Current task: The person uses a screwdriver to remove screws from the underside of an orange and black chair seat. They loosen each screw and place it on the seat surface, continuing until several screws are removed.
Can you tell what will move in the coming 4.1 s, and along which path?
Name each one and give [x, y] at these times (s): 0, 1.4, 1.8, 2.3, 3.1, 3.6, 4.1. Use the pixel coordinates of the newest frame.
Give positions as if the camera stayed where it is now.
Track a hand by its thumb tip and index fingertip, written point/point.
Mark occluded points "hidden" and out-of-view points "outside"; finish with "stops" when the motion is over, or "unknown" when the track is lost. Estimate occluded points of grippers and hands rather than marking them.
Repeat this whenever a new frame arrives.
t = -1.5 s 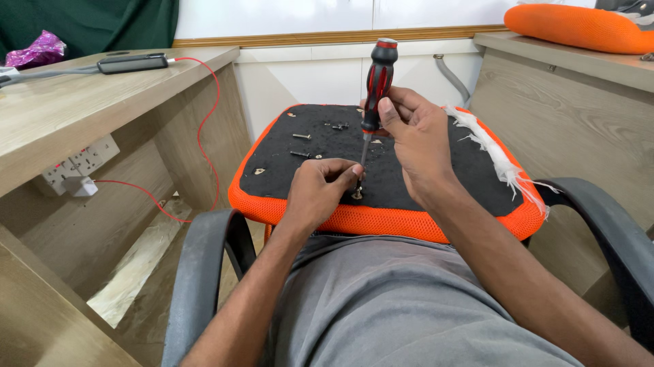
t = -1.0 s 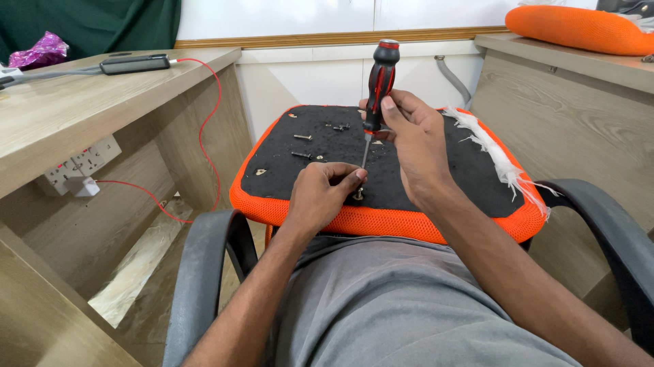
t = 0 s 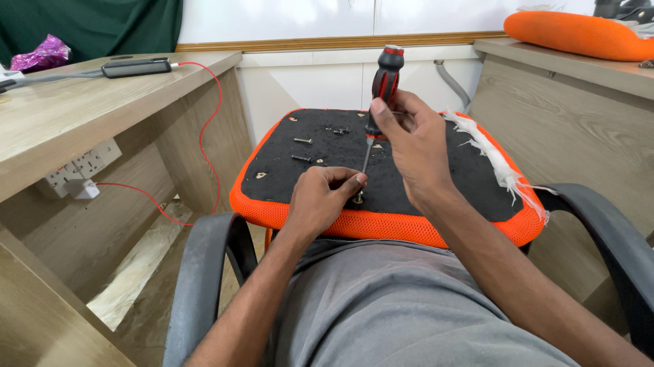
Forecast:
right hand: [378, 104]/[374, 96] [376, 107]/[371, 92] [366, 114]/[370, 107] [381, 101]/[378, 94] [397, 102]/[376, 90] [376, 106]/[372, 96] [373, 107]/[372, 101]

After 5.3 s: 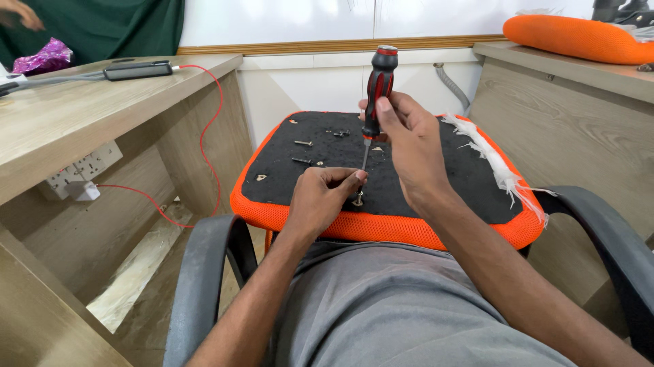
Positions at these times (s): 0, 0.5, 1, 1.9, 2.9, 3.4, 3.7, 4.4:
right hand: [382, 102]/[366, 98] [373, 107]/[369, 103] [368, 114]/[369, 106] [378, 106]/[380, 95] [381, 103]/[368, 98] [387, 103]/[373, 95] [384, 105]/[374, 94] [379, 103]/[375, 97]

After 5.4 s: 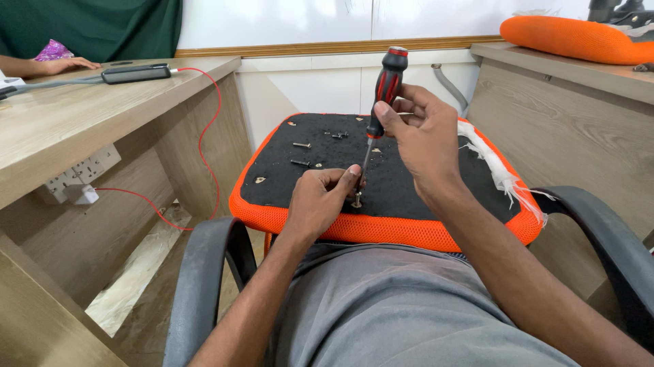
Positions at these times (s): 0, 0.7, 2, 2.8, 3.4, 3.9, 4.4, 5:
red and black screwdriver: [382, 107] [383, 108] [381, 106] [382, 108] [376, 103] [366, 105] stops
left hand: [357, 167]/[360, 188] [358, 168]/[357, 193] [360, 173]/[361, 183] [368, 174]/[366, 169] [369, 167]/[367, 164] [365, 161]/[373, 159] [368, 167]/[367, 166] [369, 170]/[362, 169]
right hand: [378, 108]/[382, 92] [385, 103]/[382, 96] [374, 101]/[371, 98] [371, 106]/[369, 106] [370, 107]/[365, 99] [378, 107]/[356, 109] stops

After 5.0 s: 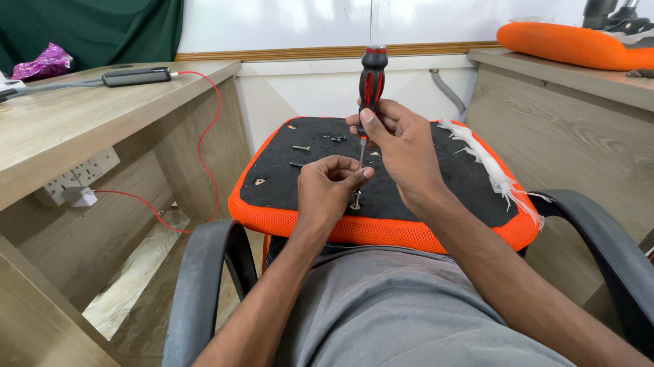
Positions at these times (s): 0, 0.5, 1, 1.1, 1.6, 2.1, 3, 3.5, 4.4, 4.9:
red and black screwdriver: [368, 107] [365, 106] [371, 106] [370, 105] [370, 105] [403, 100] [390, 110] [391, 109] [382, 108] [384, 111]
left hand: [367, 173]/[360, 171] [369, 171]/[358, 170] [364, 166]/[369, 164] [367, 170]/[362, 167] [367, 171]/[364, 170] [360, 202]/[355, 184] [362, 200]/[355, 192] [362, 200]/[355, 191] [360, 175]/[362, 163] [366, 176]/[360, 167]
right hand: [365, 112]/[357, 109] [365, 108]/[355, 105] [367, 111]/[356, 110] [366, 110]/[355, 106] [363, 117]/[361, 110] [398, 101]/[396, 99] [380, 116]/[384, 111] [378, 116]/[385, 109] [375, 118]/[370, 106] [366, 116]/[371, 99]

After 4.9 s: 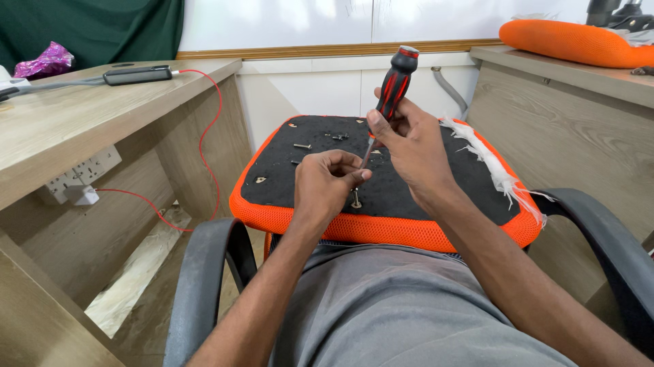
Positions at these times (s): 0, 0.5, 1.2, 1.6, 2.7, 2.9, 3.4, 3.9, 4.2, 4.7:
red and black screwdriver: [386, 108] [373, 103] [372, 104] [380, 103] [367, 187] [378, 188] stops
silver screw: [357, 197] [358, 195] [360, 196] [358, 197] [341, 155] [361, 161] [402, 157] [430, 154] [440, 162] [437, 165]
left hand: [367, 173]/[361, 165] [369, 175]/[365, 168] [375, 176]/[364, 174] [370, 187]/[362, 177] [349, 157]/[347, 144] [365, 163]/[363, 157] [359, 156]/[356, 147] [376, 196]/[362, 182] [371, 194]/[363, 184] [366, 194]/[364, 182]
right hand: [368, 112]/[373, 96] [370, 111]/[363, 103] [365, 120]/[366, 105] [372, 117]/[370, 105] [368, 190]/[362, 176] [376, 158]/[372, 144] [362, 169]/[356, 163] [435, 161]/[438, 158] [445, 169]/[448, 166] [437, 157]/[440, 153]

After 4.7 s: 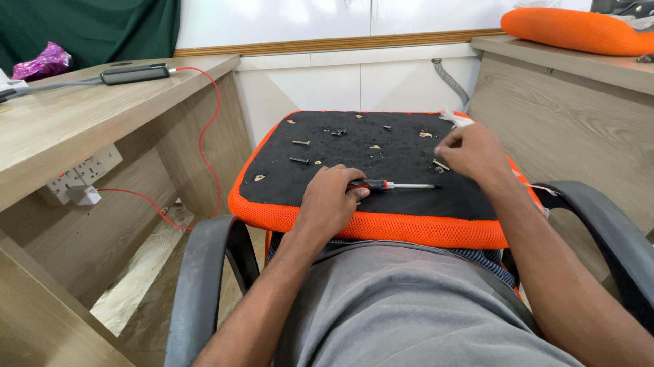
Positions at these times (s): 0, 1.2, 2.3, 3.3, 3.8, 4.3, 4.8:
red and black screwdriver: [379, 185] [494, 138] [492, 127] [389, 85] [345, 108] [334, 105] [334, 105]
left hand: [367, 190]/[364, 179] [279, 179]/[263, 171] [260, 176]/[243, 183] [303, 166]/[320, 151] [304, 169]/[317, 154] [317, 155]/[319, 145] [313, 157]/[319, 144]
right hand: [438, 152]/[441, 148] [478, 153]/[493, 161] [488, 145]/[492, 147] [372, 63]/[379, 92] [329, 108]/[336, 110] [316, 110]/[328, 112] [316, 109]/[327, 110]

